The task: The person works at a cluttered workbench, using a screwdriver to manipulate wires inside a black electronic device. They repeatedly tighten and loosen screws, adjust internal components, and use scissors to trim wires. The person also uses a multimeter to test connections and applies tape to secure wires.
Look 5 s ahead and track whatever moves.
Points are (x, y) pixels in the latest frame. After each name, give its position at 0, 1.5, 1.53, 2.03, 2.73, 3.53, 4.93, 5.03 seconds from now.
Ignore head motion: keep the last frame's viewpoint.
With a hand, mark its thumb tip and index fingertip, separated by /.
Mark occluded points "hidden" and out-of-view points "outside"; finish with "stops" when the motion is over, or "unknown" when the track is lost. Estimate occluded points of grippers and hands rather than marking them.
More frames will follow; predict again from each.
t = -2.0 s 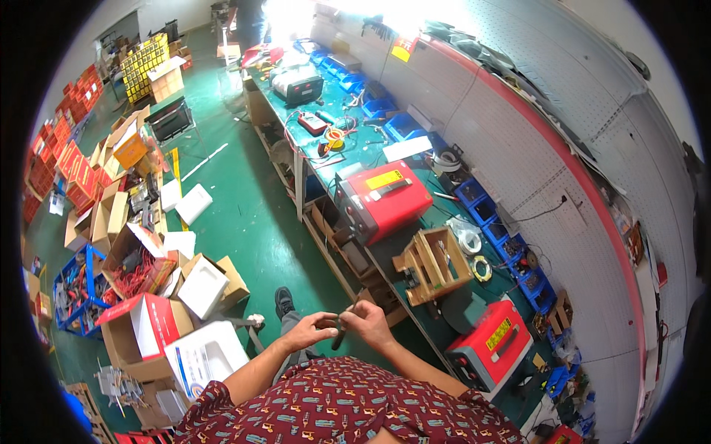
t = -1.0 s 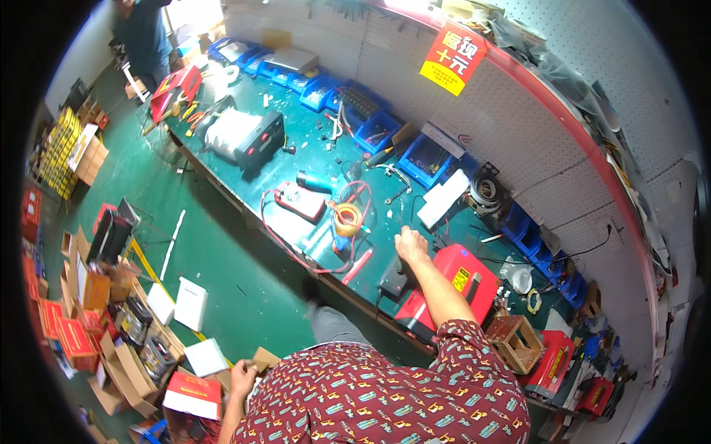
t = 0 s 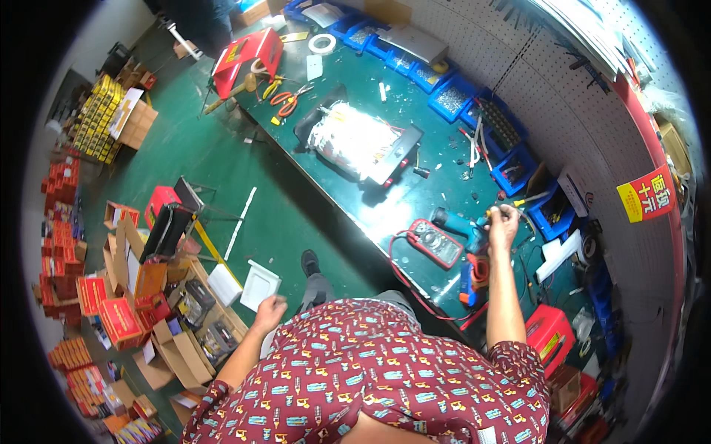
yellow and black screwdriver: (491, 213) (343, 161) (343, 161) (349, 160) (347, 158) (343, 157) (329, 186) (318, 185)
left hand: (284, 307)/(283, 302) (324, 163)/(337, 156) (324, 163)/(337, 156) (332, 159)/(345, 153) (336, 155)/(338, 162) (331, 163)/(346, 157) (384, 188)/(394, 189) (385, 189)/(394, 189)
right hand: (493, 208)/(499, 206) (378, 193)/(380, 190) (378, 193)/(380, 190) (380, 196)/(383, 194) (374, 180)/(375, 180) (368, 175)/(365, 178) (340, 180)/(340, 184) (334, 189)/(334, 193)

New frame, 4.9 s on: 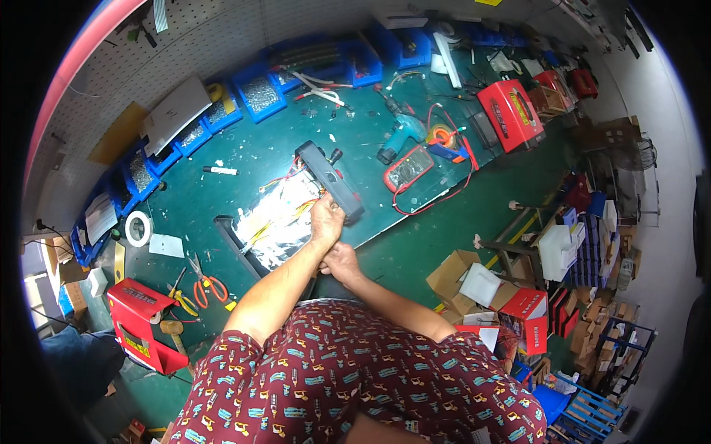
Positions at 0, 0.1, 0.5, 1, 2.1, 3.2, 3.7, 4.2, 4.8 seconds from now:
yellow and black screwdriver: (327, 264) (323, 275) (375, 228) (367, 178) stops
left hand: (343, 207)/(347, 197) (344, 207)/(347, 197) (338, 211)/(336, 211) (344, 216)/(341, 212) (347, 211)/(346, 206) (346, 208)/(343, 208) (346, 210)/(343, 206) (347, 206)/(343, 215) (346, 210)/(344, 203)
right hand: (318, 251)/(320, 251) (326, 259)/(329, 259) (378, 202)/(383, 208) (375, 196)/(381, 185) (362, 233)/(360, 228) (360, 231)/(357, 224) (359, 229)/(356, 223) (361, 231)/(358, 224) (366, 228)/(365, 220)

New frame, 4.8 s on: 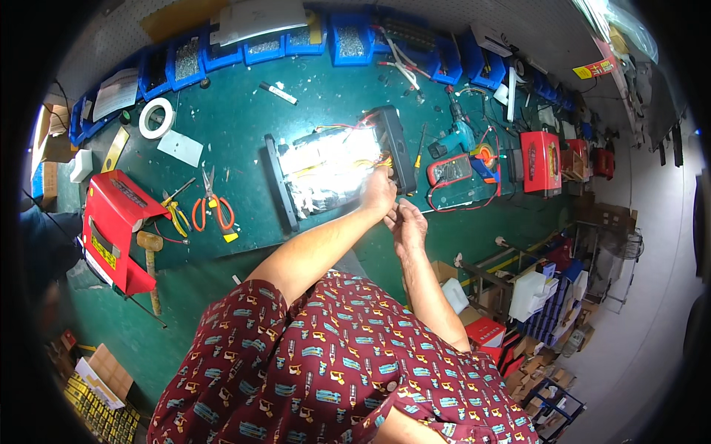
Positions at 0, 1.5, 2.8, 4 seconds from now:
left hand: (391, 183)/(390, 176) (356, 150)/(356, 141) (408, 188)/(410, 185) (394, 187)/(392, 193)
right hand: (402, 206)/(400, 199) (397, 224)/(395, 218) (397, 243)/(394, 239) (408, 199)/(402, 195)

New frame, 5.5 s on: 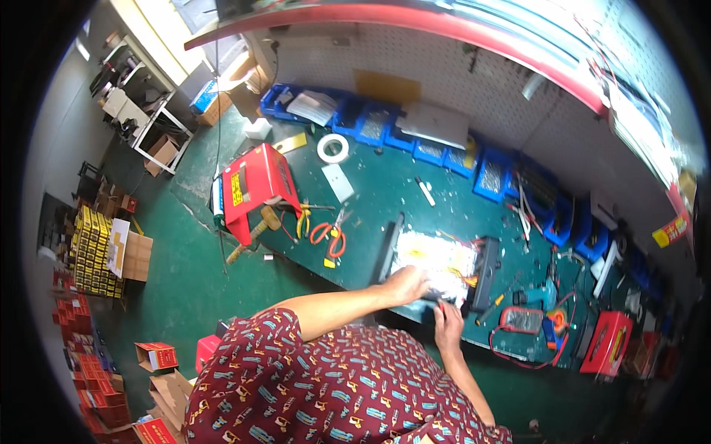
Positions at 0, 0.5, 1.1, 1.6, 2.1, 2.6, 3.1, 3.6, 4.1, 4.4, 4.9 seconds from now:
black electrical tape roll: (310, 128) (307, 128) (358, 162) (453, 302) (453, 311) (447, 316) (444, 315) (446, 307) (443, 309) (447, 321) (459, 305)
left hand: (425, 278)/(422, 279) (323, 147)/(322, 135) (357, 166)/(352, 159) (440, 308)/(442, 295) (438, 314)/(442, 301) (437, 315)/(438, 311) (437, 312)/(437, 313) (437, 306)/(437, 306) (439, 304)/(433, 305) (440, 304)/(435, 313) (448, 289)/(436, 298)
right hand: (439, 311)/(440, 303) (455, 323)/(460, 318) (455, 314)/(455, 316) (450, 312)/(449, 307) (448, 311)/(448, 312) (448, 315)/(449, 318) (446, 315)/(448, 314) (443, 316)/(446, 302) (446, 311)/(447, 304) (438, 315)/(438, 311) (442, 318)/(442, 313)

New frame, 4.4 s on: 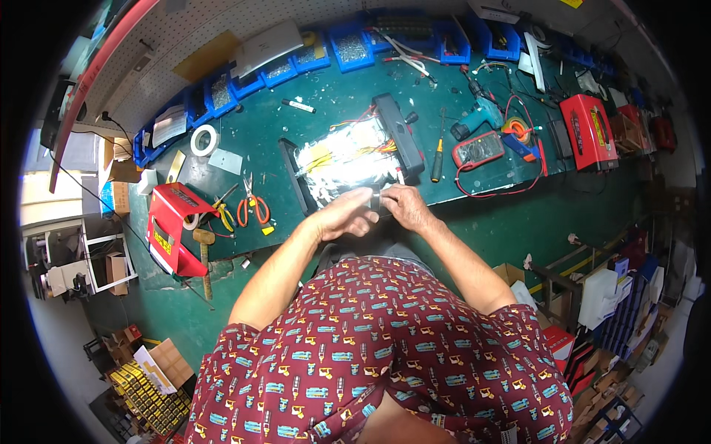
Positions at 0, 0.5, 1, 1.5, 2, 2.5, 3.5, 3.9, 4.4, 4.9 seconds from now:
black electrical tape roll: (374, 203) (381, 179) (372, 195) (376, 189) (378, 200) (379, 190) (390, 200) (382, 207) (311, 166) (261, 140)
left hand: (370, 190)/(377, 202) (372, 171)/(372, 187) (374, 204)/(372, 200) (370, 187)/(376, 195) (372, 196)/(382, 196) (382, 195)/(376, 201) (390, 195)/(383, 200) (388, 198)/(384, 202) (395, 211)/(395, 210) (266, 147)/(262, 130)
right hand: (385, 201)/(383, 198) (389, 202)/(388, 197) (386, 197)/(384, 188) (384, 202)/(384, 196) (385, 200)/(387, 195) (390, 192)/(387, 186) (396, 189)/(395, 191) (403, 187)/(402, 191) (401, 197)/(399, 201) (439, 172)/(447, 162)

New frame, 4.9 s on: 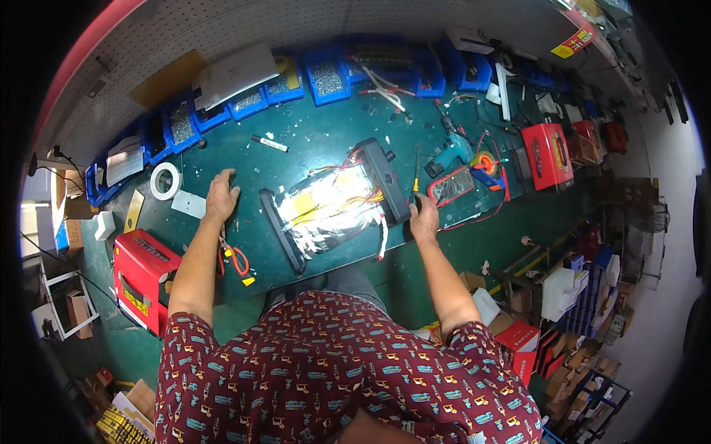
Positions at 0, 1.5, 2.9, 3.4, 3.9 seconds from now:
yellow and black screwdriver: (416, 186) (330, 210) (335, 202) stops
black electrical tape roll: (231, 181) (223, 197) stops
left hand: (236, 188)/(231, 169) (327, 229)/(329, 211) (327, 204)/(335, 210) (322, 207)/(327, 204) (325, 214)/(321, 204)
right hand: (413, 207)/(420, 196) (365, 199)/(367, 196) (366, 193)/(360, 191) stops

